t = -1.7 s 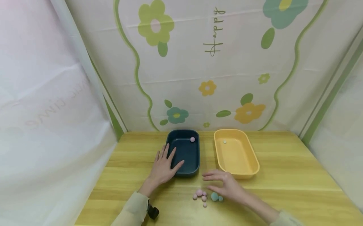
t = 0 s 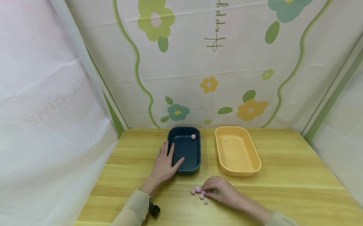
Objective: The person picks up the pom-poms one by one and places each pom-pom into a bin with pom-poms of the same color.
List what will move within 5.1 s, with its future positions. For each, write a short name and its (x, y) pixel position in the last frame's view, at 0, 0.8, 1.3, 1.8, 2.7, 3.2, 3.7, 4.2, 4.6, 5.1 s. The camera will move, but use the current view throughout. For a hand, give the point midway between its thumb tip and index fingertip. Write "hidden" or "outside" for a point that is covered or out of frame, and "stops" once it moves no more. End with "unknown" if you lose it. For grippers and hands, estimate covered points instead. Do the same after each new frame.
small pink pom-pom: (203, 192) (205, 186) (205, 183) (202, 172) (199, 155) (195, 148) (194, 146) (193, 160) stops
right hand: (202, 196) (205, 189) (206, 186) (203, 174) (199, 157) (196, 150) (194, 148) (195, 150) (197, 157) (198, 174)

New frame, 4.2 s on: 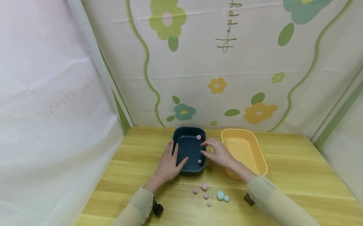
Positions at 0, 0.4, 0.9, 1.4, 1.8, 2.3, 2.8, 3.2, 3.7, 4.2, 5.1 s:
tiny pink pom-pom: (209, 203) (209, 203) (209, 203) (209, 203) (209, 203) (209, 203) (209, 203) (209, 202) (208, 201) (211, 193) (210, 174)
right hand: (201, 151) (202, 158) (203, 175) (205, 194) (204, 203) (207, 206) (206, 206) (207, 206) (209, 205) (211, 195) (210, 177)

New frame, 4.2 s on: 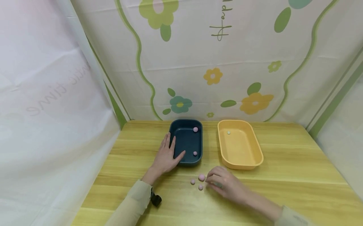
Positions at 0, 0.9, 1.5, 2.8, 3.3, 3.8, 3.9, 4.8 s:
tiny pink pom-pom: (207, 185) (206, 166) (199, 150) (176, 145) stops
right hand: (208, 187) (206, 169) (199, 153) (197, 151) (198, 167) (201, 180) stops

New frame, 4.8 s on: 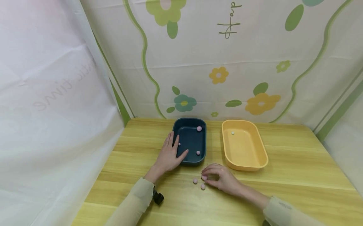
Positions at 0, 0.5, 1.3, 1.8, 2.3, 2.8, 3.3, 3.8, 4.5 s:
large pink pom-pom: (204, 178) (205, 176) (208, 170) (207, 161) (205, 149) (202, 136) (200, 133) (199, 148) (199, 148)
right hand: (204, 181) (204, 178) (208, 172) (206, 164) (205, 151) (200, 137) (199, 133) (201, 136) (201, 169)

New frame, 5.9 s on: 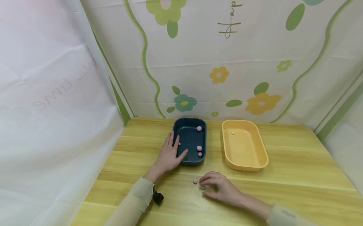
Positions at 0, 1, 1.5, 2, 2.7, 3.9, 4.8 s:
small pink pom-pom: (203, 187) (204, 187) (205, 186) (205, 177) (206, 161) (199, 133) (201, 134)
right hand: (201, 193) (203, 191) (203, 188) (205, 180) (206, 163) (199, 133) (200, 149)

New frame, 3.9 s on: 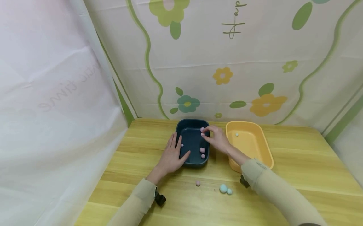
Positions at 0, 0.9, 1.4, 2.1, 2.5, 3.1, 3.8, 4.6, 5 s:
small pink pom-pom: (198, 183) (198, 183) (198, 183) (198, 183) (198, 183) (198, 183) (198, 188) (204, 154) (204, 147)
right hand: (202, 135) (203, 151) (203, 173) (199, 184) (197, 186) (197, 186) (197, 190) (204, 158) (204, 149)

